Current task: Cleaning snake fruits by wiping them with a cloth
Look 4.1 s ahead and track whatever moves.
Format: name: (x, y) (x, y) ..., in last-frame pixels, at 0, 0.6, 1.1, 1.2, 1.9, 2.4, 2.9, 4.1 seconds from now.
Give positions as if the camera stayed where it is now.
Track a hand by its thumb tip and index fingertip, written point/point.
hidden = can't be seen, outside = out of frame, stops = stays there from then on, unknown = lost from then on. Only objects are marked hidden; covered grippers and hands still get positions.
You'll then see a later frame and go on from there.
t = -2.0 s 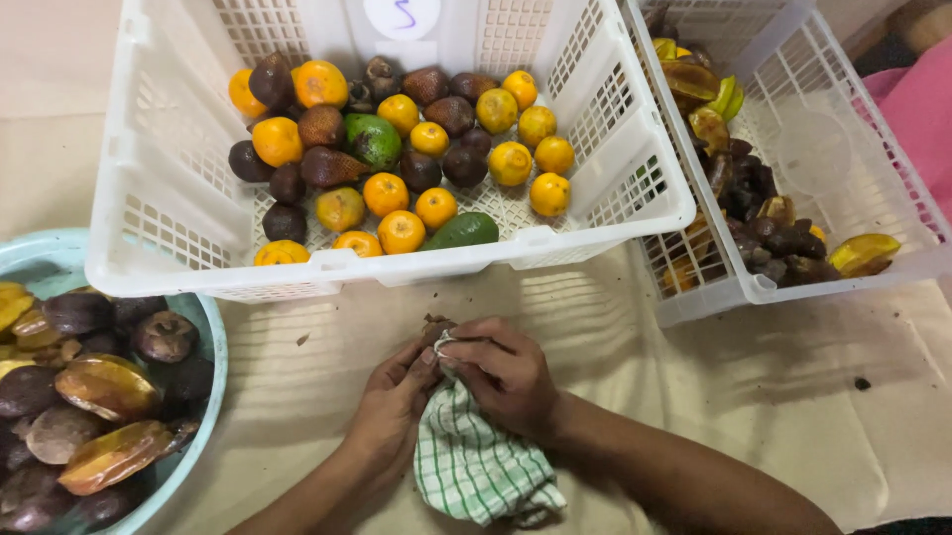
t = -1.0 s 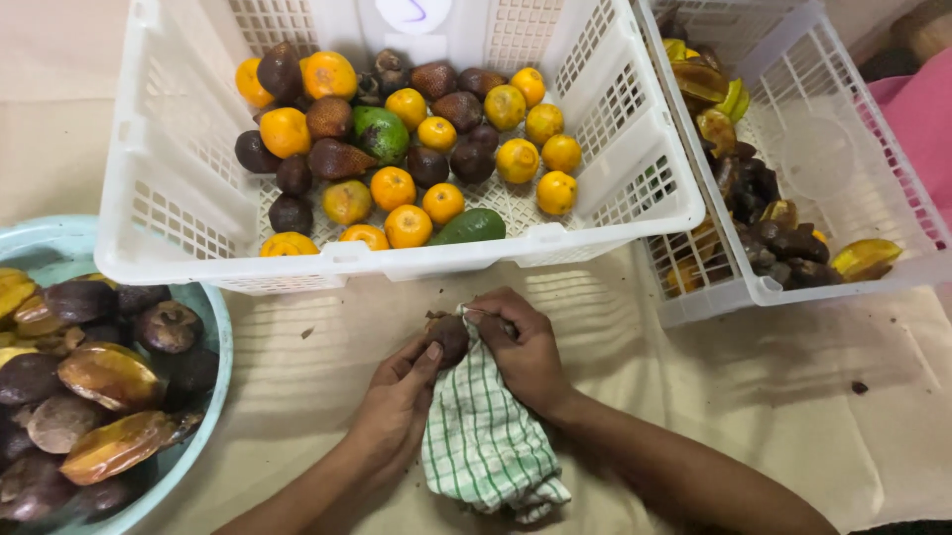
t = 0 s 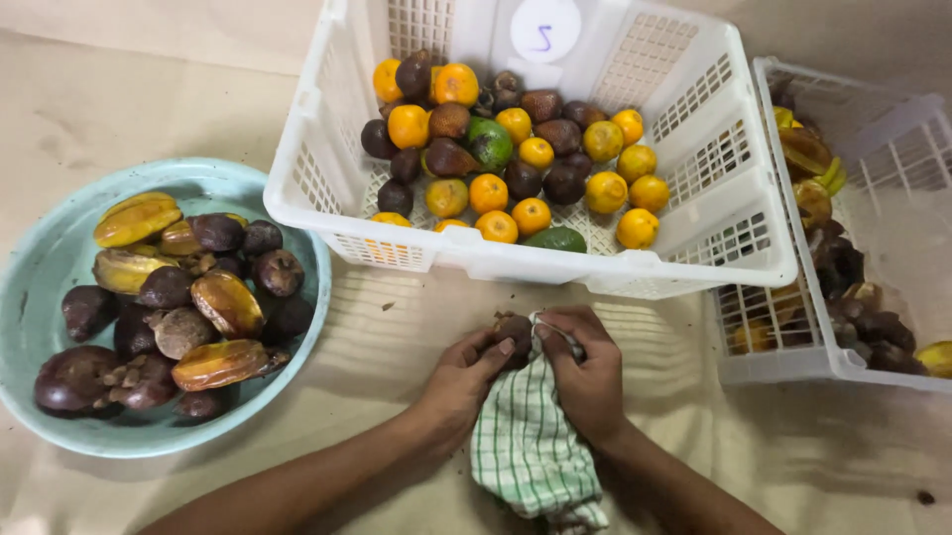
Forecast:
right hand: (542, 331)/(539, 323) (536, 350)/(533, 344) (550, 336)/(542, 333) (548, 341)/(542, 337) (543, 345)/(538, 338) (541, 344)/(538, 337) (536, 353)/(532, 351) (549, 338)/(542, 334)

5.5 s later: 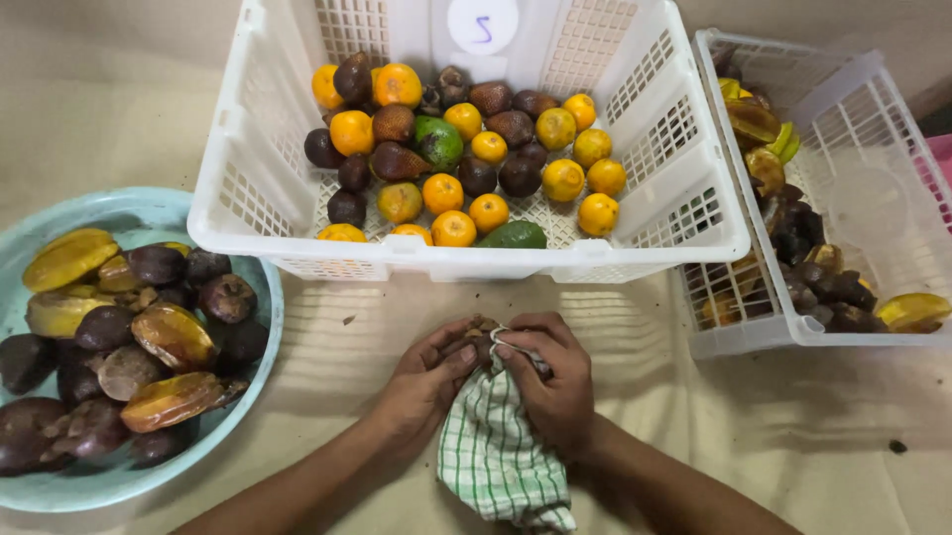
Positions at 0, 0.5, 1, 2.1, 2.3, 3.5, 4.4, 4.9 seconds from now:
green and white checked cloth: (498, 449) (500, 443) (501, 449) (499, 455) (498, 451) (500, 450) (510, 426) (507, 431)
left hand: (473, 352)/(477, 319) (476, 356)/(480, 321) (463, 341)/(479, 314) (486, 369)/(469, 316) (478, 374)/(472, 317) (484, 367)/(454, 323) (467, 377)/(486, 337) (485, 376)/(471, 325)
right hand: (505, 341)/(499, 336) (507, 337)/(499, 332) (503, 338)/(498, 333) (496, 375)/(492, 360) (490, 369)/(484, 357) (498, 351)/(492, 344) (534, 339)/(536, 316) (531, 352)/(519, 334)

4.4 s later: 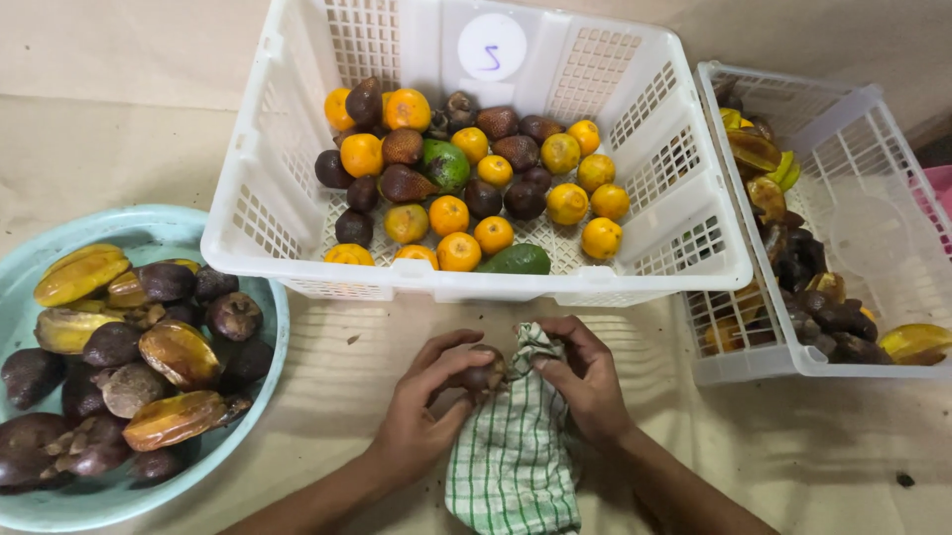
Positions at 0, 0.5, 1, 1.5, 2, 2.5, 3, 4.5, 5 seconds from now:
green and white checked cloth: (512, 449) (509, 454) (509, 466) (513, 477) (527, 468) (533, 441) stops
small round dark brown fruit: (480, 370) (478, 368) (497, 381) (492, 383) (466, 330) (534, 299) (494, 144) (497, 124) (497, 124)
left hand: (469, 399)/(489, 359) (487, 398)/(474, 346) (487, 401)/(495, 350) (483, 397)/(504, 366) (445, 342)/(460, 318) (443, 373)/(461, 325) (491, 445)/(500, 428) (495, 441)/(500, 405) (497, 440)/(502, 405)
right hand: (537, 361)/(539, 338) (534, 374)/(522, 356) (523, 370)/(521, 365) (514, 398)/(510, 390) (543, 413)/(553, 370) (503, 338)/(501, 272) (508, 163)/(493, 114) (842, 293)/(808, 290) (818, 302)/(815, 307)

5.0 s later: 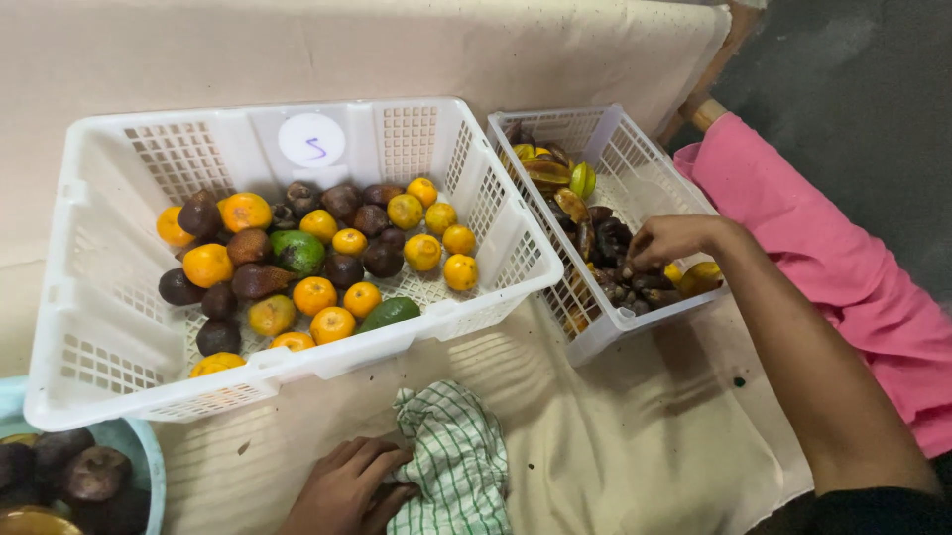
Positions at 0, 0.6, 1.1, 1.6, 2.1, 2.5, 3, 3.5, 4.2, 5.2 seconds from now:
green and white checked cloth: (451, 461) (451, 461) (451, 461) (431, 488) (424, 483) (403, 513) (404, 502) (419, 499) (411, 510) (435, 463)
reddish-brown pointed snake fruit: (643, 272) (559, 287) (371, 433) (351, 444) (353, 428) (379, 451) (382, 457) (380, 461) (376, 444) (381, 455)
left hand: (416, 488)/(411, 453) (399, 481)/(385, 442) (378, 462)/(377, 424) (369, 471)/(326, 445) (359, 457)/(330, 433) (392, 492)/(378, 426) (407, 486)/(375, 427) (411, 487)/(377, 428) (387, 474)/(368, 424) (407, 476)/(371, 428)
right hand: (629, 273)/(631, 277) (595, 270)/(543, 243) (389, 472)/(391, 453) (423, 440)/(419, 410) (434, 426)/(442, 411) (411, 484)/(396, 468) (405, 431)/(409, 430) (400, 428)/(399, 422) (406, 470)/(391, 458) (416, 384)/(408, 376)

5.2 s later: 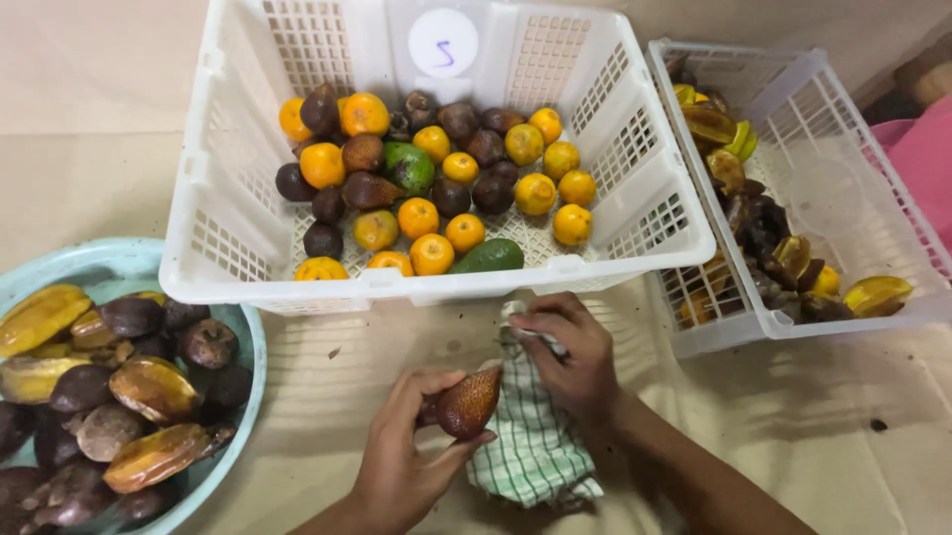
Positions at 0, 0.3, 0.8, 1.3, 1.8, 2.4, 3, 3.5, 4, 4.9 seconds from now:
green and white checked cloth: (528, 431) (504, 468) (513, 442) (519, 473) (516, 439) (507, 465) (518, 454) (527, 435) (521, 457) (521, 421)
reddish-brown pointed snake fruit: (467, 403) (463, 396) (449, 389) (461, 405) (455, 373) (457, 382) (462, 396) (460, 387) (456, 391) (446, 385)
left hand: (490, 431)/(462, 374) (454, 434)/(462, 375) (454, 422)/(450, 371) (479, 436)/(461, 371) (459, 401)/(455, 343) (435, 378)/(472, 361) (445, 388)/(473, 384) (430, 375)/(472, 362) (437, 380)/(477, 363) (410, 364)/(467, 369)
right hand: (518, 341)/(512, 331) (478, 427)/(468, 411) (509, 360)/(498, 349) (499, 427)/(480, 407) (524, 365)/(508, 354) (511, 401)/(488, 387) (500, 399)/(481, 393) (512, 375)/(506, 371) (502, 388)/(484, 376) (495, 424)/(473, 415)

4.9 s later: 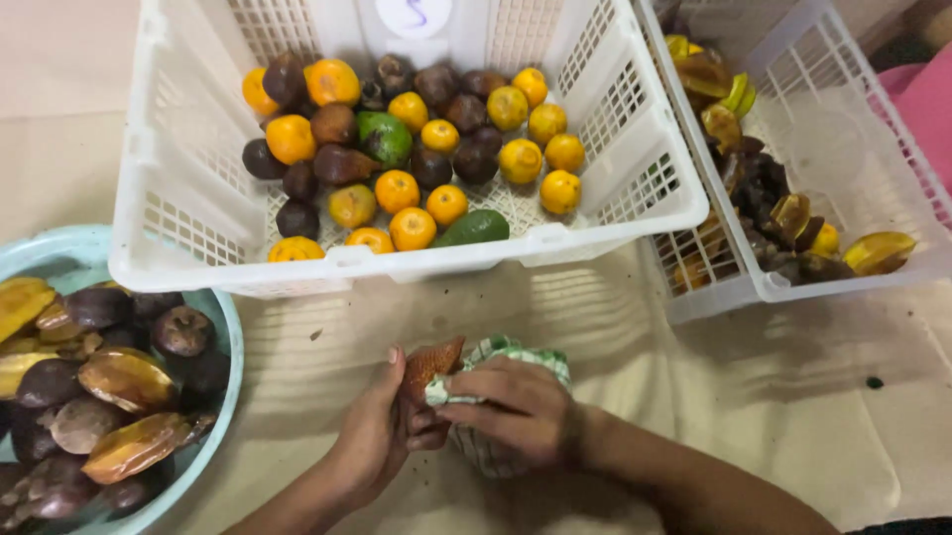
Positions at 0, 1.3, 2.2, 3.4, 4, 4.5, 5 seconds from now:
green and white checked cloth: (503, 409) (492, 406) (504, 446) (505, 423) (507, 399) (510, 401) (502, 420)
reddish-brown pointed snake fruit: (431, 372) (417, 341) (451, 384) (439, 371) (430, 385) (427, 438) (426, 433)
left hand: (393, 352)/(453, 354) (416, 367)/(412, 319) (463, 424)/(454, 360) (449, 407)/(415, 359) (431, 410)/(446, 330) (458, 452)/(432, 324) (455, 458)/(419, 325)
right hand: (476, 413)/(454, 404) (496, 335)/(488, 304) (478, 362)/(487, 387) (513, 335)/(475, 331) (452, 423)/(428, 397) (462, 413)/(439, 390) (490, 347)/(467, 323)

